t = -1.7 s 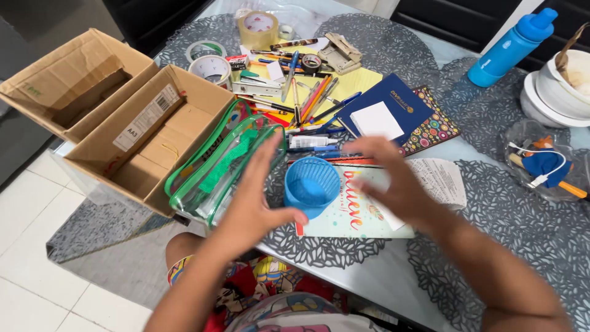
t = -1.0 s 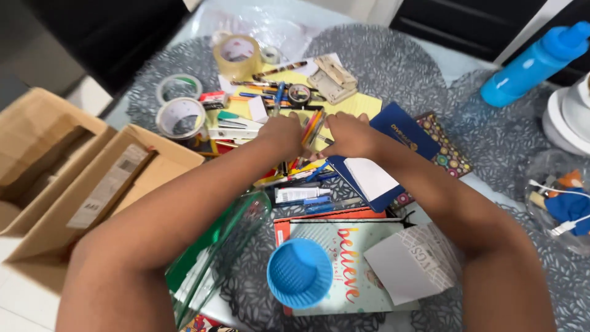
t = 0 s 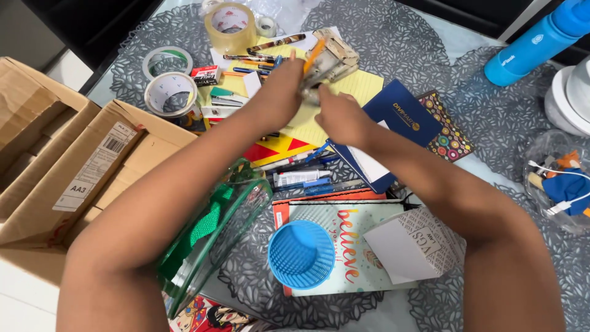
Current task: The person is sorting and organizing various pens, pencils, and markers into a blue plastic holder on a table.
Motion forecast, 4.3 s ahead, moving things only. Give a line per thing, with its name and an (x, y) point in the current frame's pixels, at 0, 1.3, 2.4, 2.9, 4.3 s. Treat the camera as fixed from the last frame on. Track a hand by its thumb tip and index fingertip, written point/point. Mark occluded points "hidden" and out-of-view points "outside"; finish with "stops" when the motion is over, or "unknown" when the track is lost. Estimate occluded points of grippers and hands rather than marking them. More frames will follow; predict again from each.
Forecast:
bunch of pens and pencils: (312, 72) (348, 68) (353, 68) (354, 69) (380, 58)
black marker: hidden hidden (298, 72) (296, 75) (345, 4)
left hand: (295, 90)/(303, 72) (321, 38)/outside (282, 82)/(279, 31) (278, 84)/(272, 57) (328, 56)/outside
right hand: (318, 116)/(322, 92) (333, 55)/(329, 57) (335, 70)/(342, 72) (336, 71)/(344, 71) (373, 44)/(358, 60)

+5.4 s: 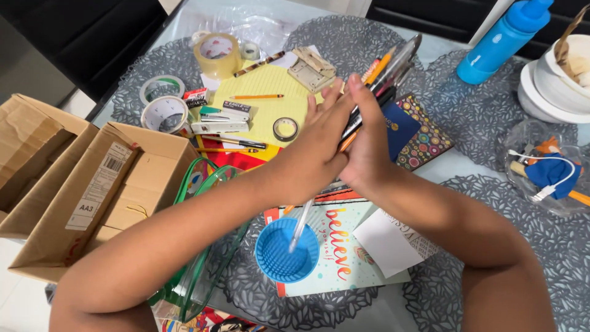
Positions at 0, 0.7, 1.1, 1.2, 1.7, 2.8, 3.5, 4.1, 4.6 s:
bunch of pens and pencils: (373, 92) (374, 125) (356, 139) (355, 140) (326, 124) (339, 91) (347, 90) (364, 101) (364, 107)
brown patterned pen: (260, 64) (260, 64) (260, 64) (260, 64) (260, 64) (278, 66) (274, 88) (239, 142) (243, 153)
black marker: (373, 103) (373, 131) (353, 159) (351, 162) (332, 126) (340, 100) (351, 106) (365, 120) (366, 127)
left hand: (341, 152)/(354, 84) (311, 106)/(307, 26) (345, 89)/(348, 35) (353, 89)/(356, 43) (299, 48)/(308, 33) (264, 78)/(265, 69) (266, 92)/(274, 83) (225, 131)/(236, 128) (232, 142)/(236, 140)
right hand: (360, 80)/(336, 82) (359, 98)/(358, 102) (340, 140)/(326, 121) (339, 147)/(321, 127) (310, 135)/(308, 123) (329, 87)/(324, 84) (335, 86)/(330, 84) (355, 91)/(351, 87) (356, 99)/(351, 96)

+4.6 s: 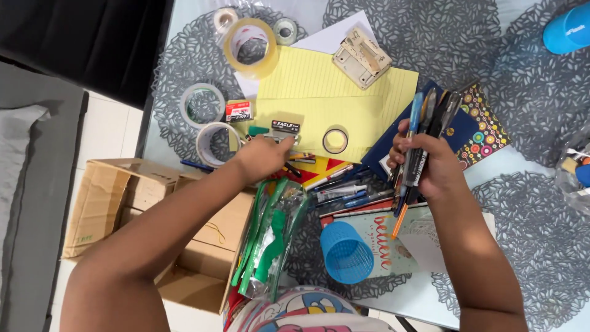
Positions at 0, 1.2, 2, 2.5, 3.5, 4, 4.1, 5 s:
blue plastic mesh holder: (347, 252) (347, 252) (347, 252) (347, 252) (359, 208) (309, 78) (306, 93) (306, 93)
bunch of pens and pencils: (418, 149) (369, 131) (393, 184) (508, 179) (414, 261) (389, 251) (397, 253) (502, 217)
white printed paper box: (426, 251) (426, 251) (426, 251) (426, 251) (426, 251) (426, 251) (426, 251) (447, 180)
black marker: (417, 161) (365, 162) (402, 203) (481, 210) hidden hidden hidden hidden
left hand: (274, 159)/(278, 154) (354, 126)/(348, 93) (368, 135)/(380, 116) (349, 201)/(344, 169) (360, 251)/(384, 208) (365, 132)/(373, 76) (385, 163)/(392, 123) (441, 253)/(465, 208)
right hand: (410, 142)/(403, 128) (362, 133)/(347, 126) (376, 190)/(369, 147) (482, 183)/(513, 138) (395, 267)/(411, 248) (375, 261)/(385, 237) (382, 271)/(397, 247) (506, 215)/(511, 183)

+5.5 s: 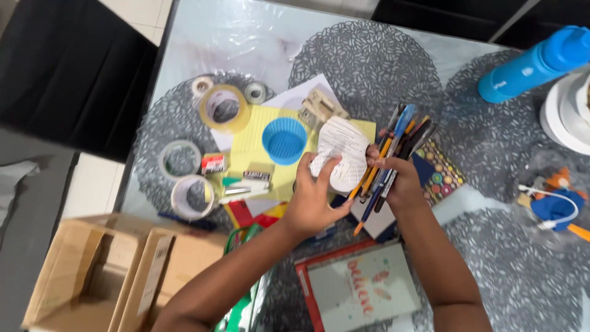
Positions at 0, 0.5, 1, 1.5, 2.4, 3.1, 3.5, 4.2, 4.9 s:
bunch of pens and pencils: (392, 161) (395, 176) (377, 221) (370, 238) (385, 252) (362, 280) (345, 276) (335, 249) (336, 258)
white glue tube: (312, 251) (312, 251) (312, 251) (288, 203) (268, 211) stops
left hand: (350, 204)/(337, 157) (324, 228)/(308, 188) (304, 237)/(297, 223) (284, 215)/(275, 188) (305, 246)/(302, 239) (313, 289)/(301, 267) (333, 318)/(322, 264) (356, 299)/(329, 239) (351, 259)/(345, 240)
right hand: (382, 165)/(384, 135) (382, 176)/(382, 150) (356, 233)/(362, 195) (364, 244)/(355, 214) (370, 262)/(371, 224) (329, 282)/(339, 269) (330, 270)/(329, 249) (336, 286)/(335, 243) (356, 295)/(355, 241)

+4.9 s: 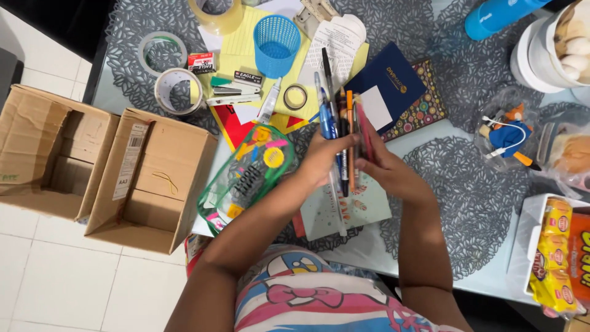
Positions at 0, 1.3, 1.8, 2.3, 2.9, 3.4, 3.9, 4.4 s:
bunch of pens and pencils: (338, 136) (295, 123) (241, 139) (234, 143) (310, 186) (279, 156) (279, 182) (283, 173)
mint 'believe' notebook stacked with a red notebook: (346, 205) (346, 205) (341, 206) (372, 168) (371, 116) (372, 110) stops
left hand: (352, 138)/(347, 125) (311, 120)/(317, 117) (256, 134)/(256, 128) (254, 142)/(250, 126) (323, 211)/(305, 169) (292, 181)/(272, 139) (296, 196)/(265, 161) (295, 196)/(267, 176)
right hand: (356, 163)/(360, 118) (319, 222)/(349, 181) (336, 208)/(335, 167) (383, 164)/(375, 149) (387, 124)/(391, 114) (329, 179)/(331, 162) (325, 162)/(328, 151) (298, 173)/(299, 180)

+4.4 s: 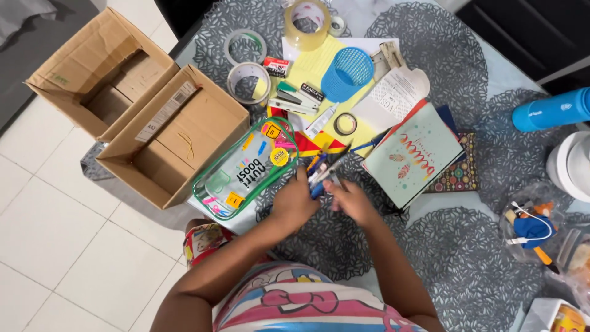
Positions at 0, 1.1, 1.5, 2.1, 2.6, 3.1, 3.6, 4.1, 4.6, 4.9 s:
blue plastic mesh holder: (347, 75) (347, 75) (350, 67) (392, 226) (399, 211) (394, 216) stops
bunch of pens and pencils: (319, 177) (314, 198) (315, 203) (313, 212) stops
black marker: hidden (317, 239) (317, 239) (317, 239) (317, 239) (317, 239) (321, 243) (318, 242) (397, 232) (412, 244)
clear pen with blue cap: hidden (326, 235) (326, 235) (326, 235) (326, 235) (326, 235) (326, 234) (325, 252) (439, 250) (426, 231)
left hand: (321, 203)/(302, 176) (328, 216)/(309, 166) (330, 215)/(311, 165) (336, 217)/(322, 170) (320, 225)/(306, 192) (316, 252)/(311, 244) (308, 252)/(304, 244) (306, 253)/(303, 245) (388, 251)/(386, 239) (401, 247)/(403, 235)
right hand: (331, 184)/(328, 191) (349, 105)/(363, 57) (341, 97)/(355, 58) (392, 255)/(397, 225) (388, 244)/(401, 218) (392, 286)/(400, 266) (334, 258)/(322, 249) (333, 260)/(322, 253) (437, 256)/(434, 256) (428, 244)/(426, 238)

